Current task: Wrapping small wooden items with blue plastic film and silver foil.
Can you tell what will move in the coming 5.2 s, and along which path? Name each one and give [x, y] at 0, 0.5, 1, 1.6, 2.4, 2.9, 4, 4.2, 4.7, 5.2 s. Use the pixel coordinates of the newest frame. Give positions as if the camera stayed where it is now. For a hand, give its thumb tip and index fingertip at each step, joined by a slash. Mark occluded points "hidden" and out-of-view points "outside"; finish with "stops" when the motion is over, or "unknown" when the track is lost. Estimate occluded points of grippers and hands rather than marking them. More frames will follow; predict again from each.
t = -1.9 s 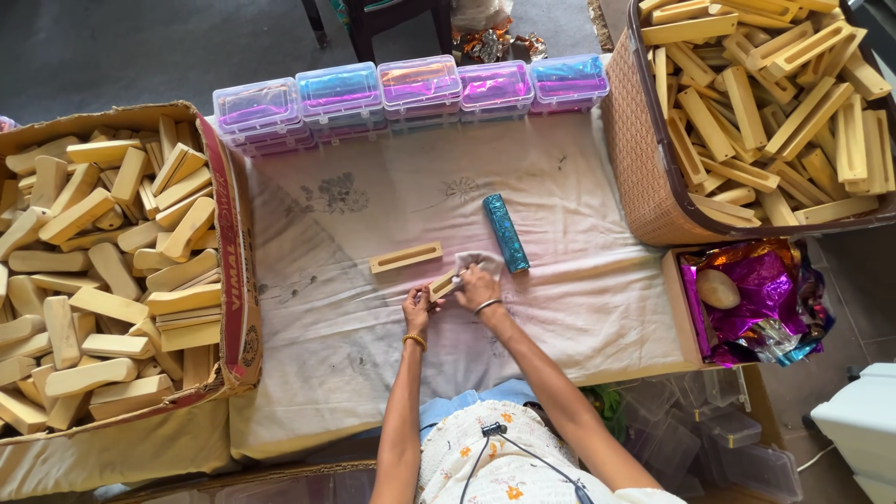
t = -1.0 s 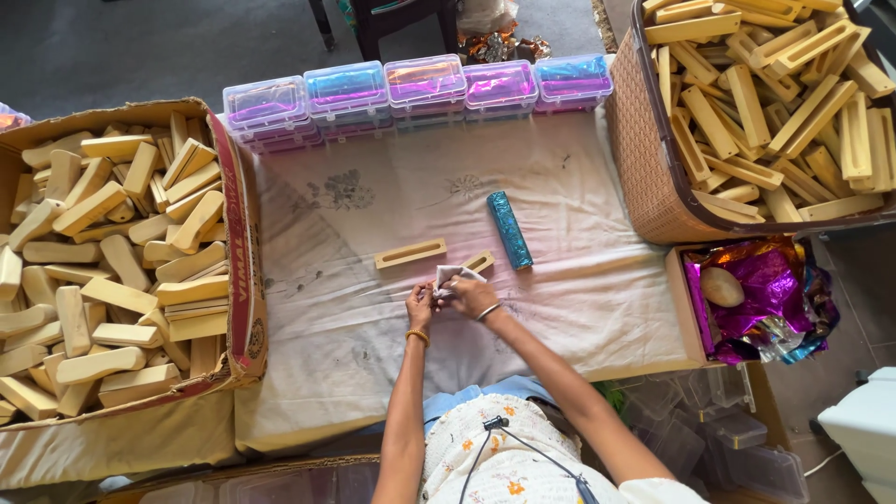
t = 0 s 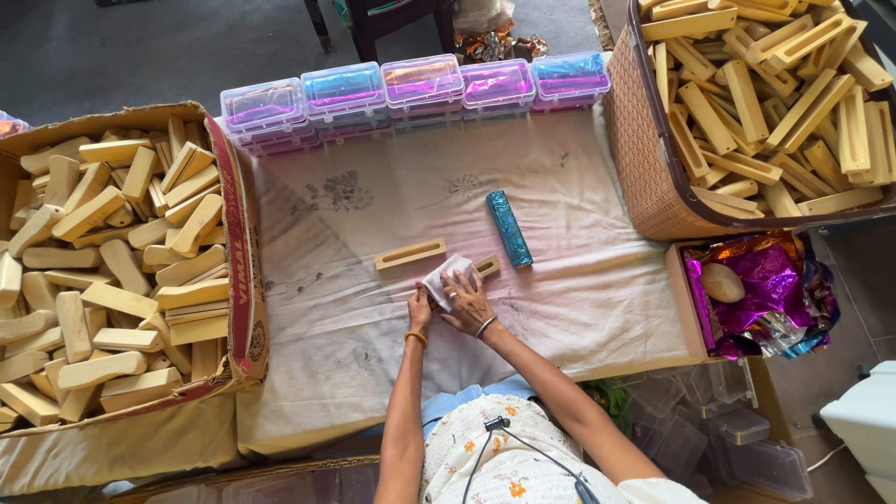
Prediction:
flat grooved wooden lid: [469, 274] [467, 275] [461, 284] [466, 276] [447, 273] [456, 266] [462, 272] [463, 273] [453, 278] [451, 275]
small white wiping cloth: [449, 279] [452, 276] [481, 262] [443, 278] [432, 256] [461, 262] [477, 274] [471, 273] [475, 273] [453, 271]
left hand: [417, 279]/[435, 282] [433, 283]/[439, 288] [427, 286]/[438, 284] [414, 284]/[433, 296] [426, 276]/[421, 266] [448, 275]/[448, 245] [455, 261]/[457, 252] [455, 264]/[454, 259] [437, 266]/[436, 255] [435, 267]/[441, 269]
right hand: [442, 315]/[443, 286] [452, 299]/[455, 261] [471, 281]/[462, 261] [437, 301]/[427, 282] [433, 276]/[425, 253] [466, 271]/[467, 259] [477, 286]/[474, 269] [469, 284]/[469, 270] [470, 283]/[468, 260] [445, 281]/[441, 260]

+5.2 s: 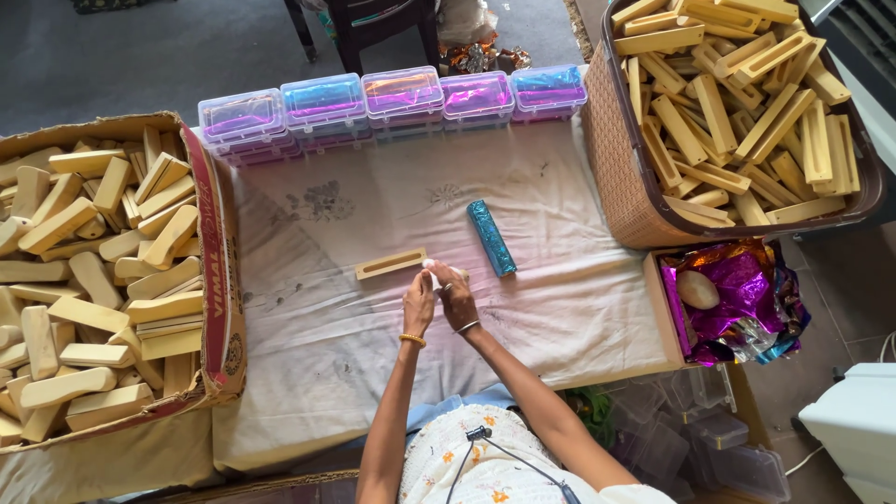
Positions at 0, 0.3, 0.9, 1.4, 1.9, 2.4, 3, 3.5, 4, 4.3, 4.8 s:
flat grooved wooden lid: [441, 279] [441, 278] [436, 278] [438, 277] [438, 279] [435, 280] [412, 265] [437, 282] [459, 293] [459, 288] [446, 295]
small white wiping cloth: [442, 274] [456, 281] [457, 275] [459, 280] [435, 279] [476, 264] [437, 285] [443, 264] [474, 267] stops
left hand: [425, 271]/[431, 273] [423, 273]/[432, 269] [412, 274]/[411, 263] [420, 274]/[416, 259] [420, 270]/[420, 256] [398, 271]/[414, 267] [415, 273]/[412, 261] [424, 276]/[439, 297] [463, 305]/[454, 290] [460, 297]/[461, 292] [450, 310]/[433, 283]
right hand: [435, 285]/[430, 263] [453, 280]/[451, 263] [452, 282]/[451, 264] [460, 286]/[456, 262] [432, 287]/[436, 264] [480, 262]/[480, 260] [436, 280]/[442, 290] [436, 276]/[439, 254] [488, 255]/[481, 273] [492, 255]/[485, 267] [472, 260]/[474, 259]

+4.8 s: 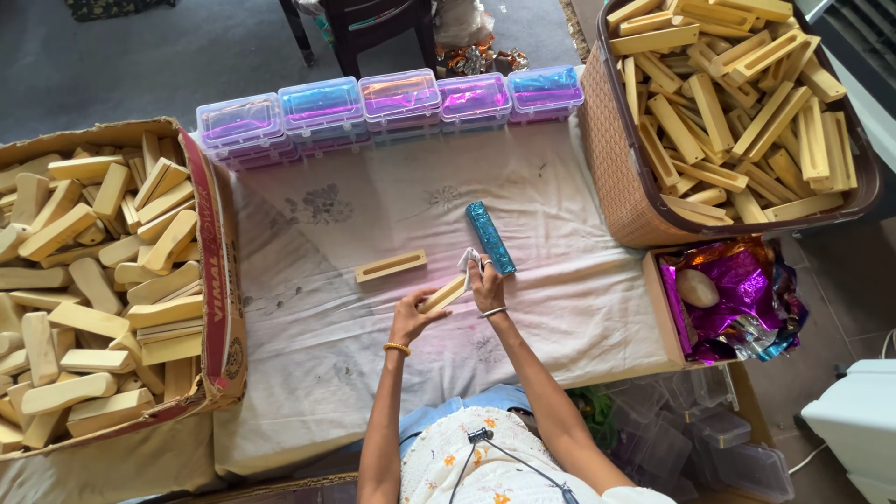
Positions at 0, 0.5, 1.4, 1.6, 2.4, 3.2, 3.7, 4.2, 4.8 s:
flat grooved wooden lid: [444, 295] [445, 287] [446, 290] [442, 290] [434, 296] [438, 298] [430, 296] [433, 286] [427, 284]
small white wiping cloth: [470, 262] [468, 279] [445, 287] [441, 285] [456, 280] [462, 279] [449, 284] [421, 284] [438, 283]
left hand: [449, 310]/[431, 283] [438, 309]/[427, 282] [431, 310]/[421, 291] [427, 309]/[418, 291] [431, 310]/[421, 290] [414, 302]/[418, 292] [407, 299]/[416, 293] [415, 294]/[415, 270] [435, 281]/[432, 268]
right hand: [470, 260]/[472, 259] [455, 289]/[453, 283] [432, 305]/[425, 300] [425, 308]/[422, 303] [443, 302]/[443, 291] [451, 296]/[458, 272] [444, 299]/[436, 279] [427, 290]/[423, 272] [445, 286]/[441, 273]

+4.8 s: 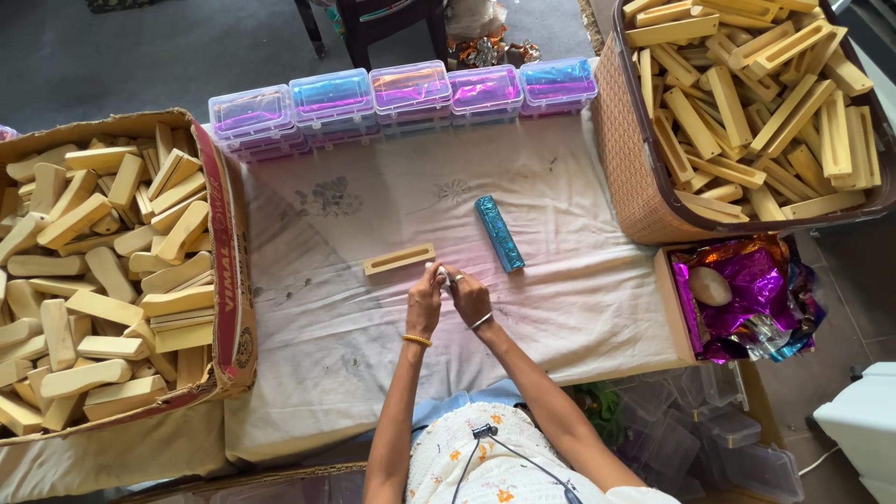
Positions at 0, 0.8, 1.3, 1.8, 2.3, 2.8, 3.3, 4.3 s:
flat grooved wooden lid: [432, 278] [425, 274] [427, 264] [440, 269] [469, 293] [398, 242] [392, 252] [413, 279]
slotted wooden box base: [399, 259] [399, 259] [399, 259] [399, 259] [399, 259] [399, 259] [399, 259] [416, 288]
small white wiping cloth: [444, 276] [458, 269] [461, 259] [442, 259] [488, 266] [575, 230] [621, 131] [621, 131]
left hand: [440, 274]/[438, 261] [393, 267]/[396, 262] [432, 273]/[420, 262] [429, 278]/[430, 272] [457, 292]/[458, 286] [391, 273]/[389, 253] [374, 281]/[384, 258] [413, 305]/[396, 274]
right hand: [450, 279]/[446, 266] [457, 280]/[455, 257] [470, 262]/[474, 261] [435, 281]/[427, 262] [495, 253]/[494, 271] [547, 241]/[584, 231] [436, 273]/[442, 242] [447, 294]/[437, 274]

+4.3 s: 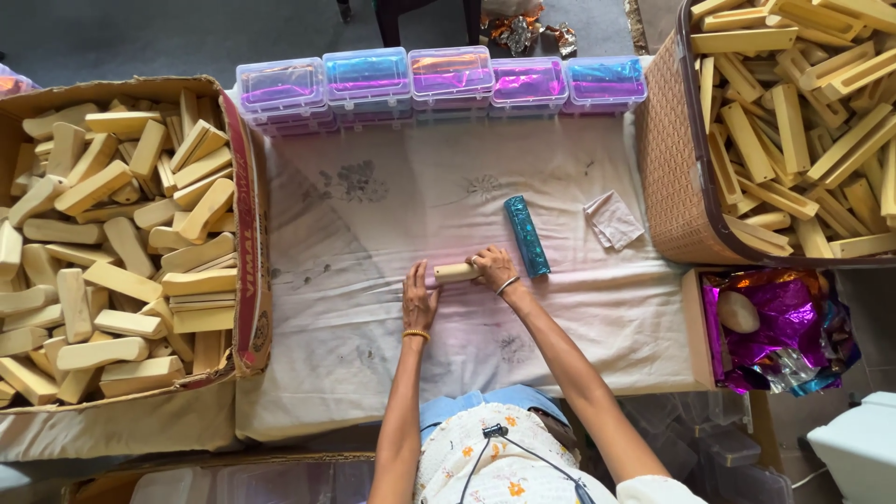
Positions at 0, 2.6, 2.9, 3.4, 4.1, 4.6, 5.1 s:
flat grooved wooden lid: [454, 270] [546, 160] stops
slotted wooden box base: [454, 279] [545, 172] stops
blue and silver foil sheet: hidden [795, 277] [790, 290] [780, 283] [774, 267] [609, 205] [591, 211]
left hand: [440, 291]/[427, 259] [882, 304]/outside [784, 260]/[816, 230] [694, 268]/[714, 258] [753, 250]/[756, 229] [551, 189]/[548, 174] [589, 257]/[549, 197]
right hand: [474, 283]/[466, 262] [811, 244]/[822, 241] [810, 260]/[815, 262] [789, 254]/[799, 271] outside/[876, 239] [675, 168]/[696, 169] [611, 191]/[622, 189]

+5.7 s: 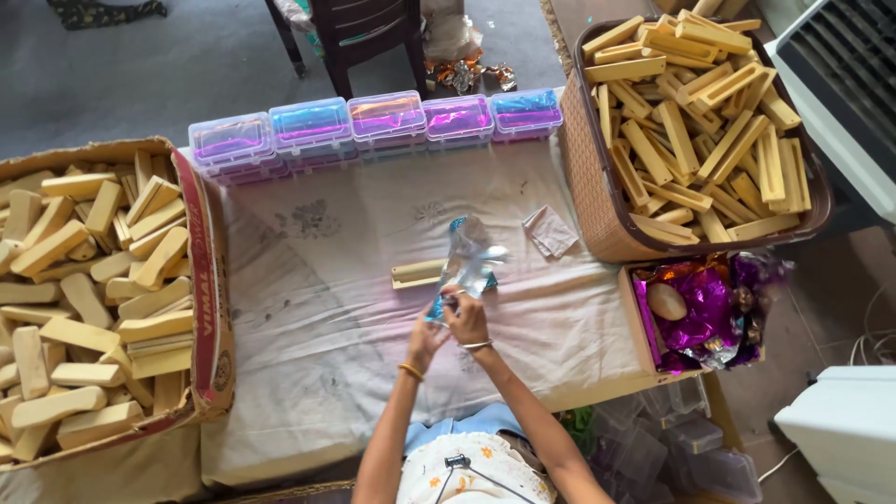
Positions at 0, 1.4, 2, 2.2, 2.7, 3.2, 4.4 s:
blue and silver foil sheet: [465, 265] [451, 293] [448, 326] [442, 322] [445, 326] stops
left hand: [433, 315]/[438, 301] [441, 326]/[443, 303] [427, 308]/[424, 306] [407, 294]/[405, 287] [443, 339]/[445, 332] [437, 332]/[438, 297] [447, 346]/[438, 319]
right hand: [446, 301]/[449, 287] [428, 375]/[427, 368] [439, 343]/[439, 328] [437, 351]/[434, 308] [442, 341]/[430, 301] [439, 268]/[437, 257] [443, 283]/[437, 269]

